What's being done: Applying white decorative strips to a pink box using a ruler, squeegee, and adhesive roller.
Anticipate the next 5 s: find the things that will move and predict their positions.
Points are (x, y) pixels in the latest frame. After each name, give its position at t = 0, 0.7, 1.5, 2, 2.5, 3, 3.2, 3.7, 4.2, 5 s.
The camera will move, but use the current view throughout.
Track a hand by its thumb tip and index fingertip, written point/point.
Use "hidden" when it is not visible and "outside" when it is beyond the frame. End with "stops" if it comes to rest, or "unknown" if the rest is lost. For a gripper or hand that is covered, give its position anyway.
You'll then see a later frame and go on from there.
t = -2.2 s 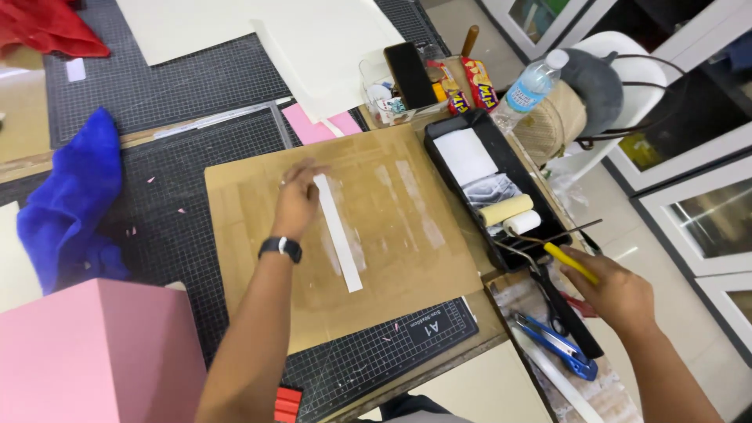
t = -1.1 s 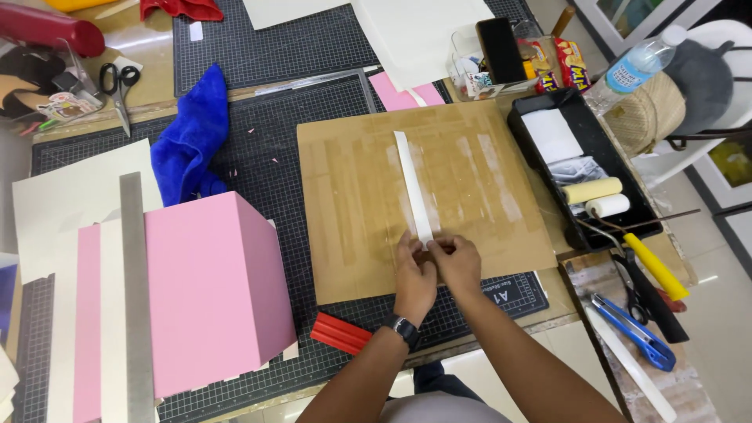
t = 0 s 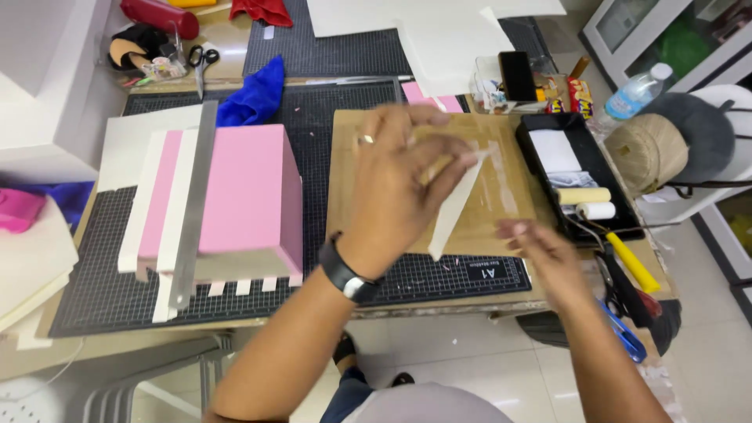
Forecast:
white paper strip: (457, 204) (368, 213) (180, 170) (210, 186) (220, 190) (213, 189) stops
left hand: (476, 161)/(466, 154) (334, 177)/(319, 182) (128, 59)/(105, 75) (204, 97)/(195, 105) (217, 106)/(220, 108) stops
right hand: (519, 228)/(500, 226) (408, 274)/(405, 284) (237, 277)/(235, 292) (222, 275)/(226, 279) (225, 272)/(226, 277) (211, 270)/(214, 282) (211, 269)/(215, 282) (210, 267)/(210, 281) (211, 268)/(214, 283) (200, 262)/(202, 279)

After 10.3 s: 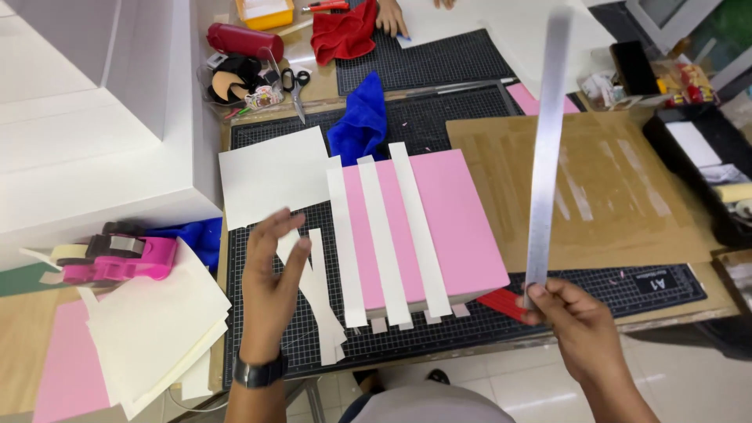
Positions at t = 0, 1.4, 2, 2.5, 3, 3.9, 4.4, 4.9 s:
steel ruler: (546, 159) (473, 302) stops
red plastic squeegee: (502, 303) (436, 262) (400, 135) (405, 137) (398, 152) (427, 303) (419, 233) (406, 139)
left hand: (305, 244)/(302, 219) (388, 268)/(394, 246) stops
right hand: (536, 290)/(530, 287) (457, 273)/(440, 244) (416, 144)/(401, 117) (421, 143)/(406, 119) (414, 158)/(397, 135) (451, 301)/(428, 292) (440, 239)/(426, 226) (419, 143)/(406, 122)

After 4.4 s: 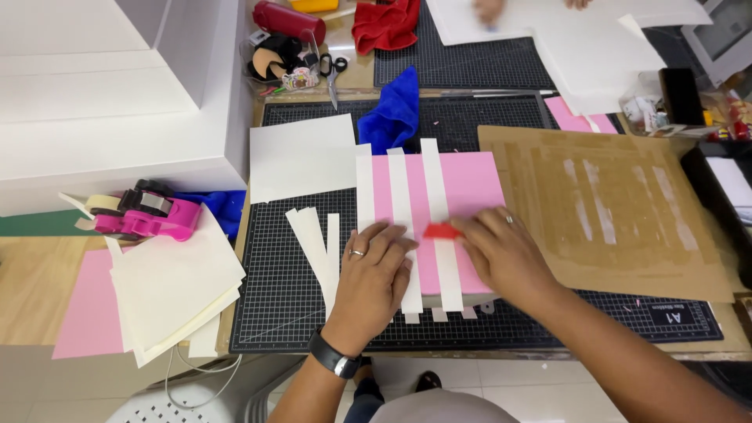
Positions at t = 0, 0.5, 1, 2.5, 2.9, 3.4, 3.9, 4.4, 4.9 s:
red plastic squeegee: (444, 231) (444, 137) (432, 149) (450, 267) (450, 262) (451, 282) (452, 268) (432, 149) (437, 140)
right hand: (463, 240)/(451, 226) (456, 143)/(446, 120) (448, 155)/(438, 140) (474, 274)/(454, 262) (470, 270)/(456, 259) (473, 281)/(456, 277) (469, 271)/(456, 264) (445, 157)/(438, 140) (446, 153)/(439, 126)

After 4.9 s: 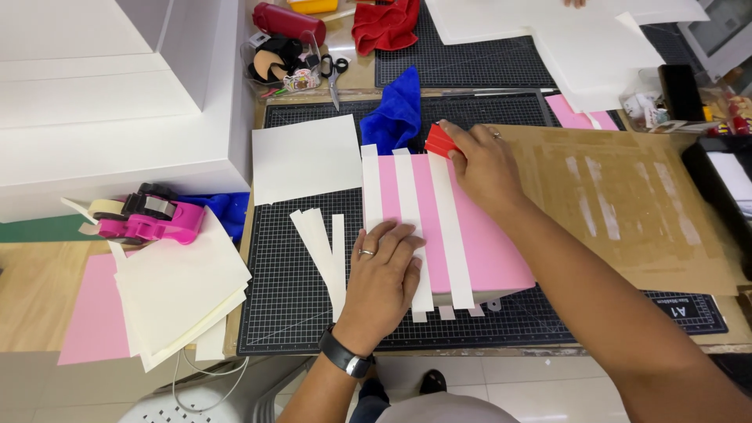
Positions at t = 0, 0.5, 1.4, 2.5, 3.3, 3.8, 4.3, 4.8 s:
steel ruler: (493, 305) (493, 305) hidden hidden hidden (521, 310) (532, 213) (472, 233)
red plastic squeegee: (443, 141) (440, 139) (464, 291) (563, 308) stops
left hand: (417, 260)/(422, 243) (416, 260)/(423, 244) (417, 261)/(423, 244) (429, 336)/(434, 317) (401, 263)/(411, 255) (401, 208)/(406, 211) (456, 91)/(452, 76) (458, 122)/(456, 108)
right hand: (452, 153)/(445, 127) (450, 152)/(440, 125) (486, 294)/(465, 285) (493, 294)/(509, 289) (497, 300)/(513, 284) (519, 293)/(517, 280) (532, 331)/(534, 312) (497, 331)/(491, 315)

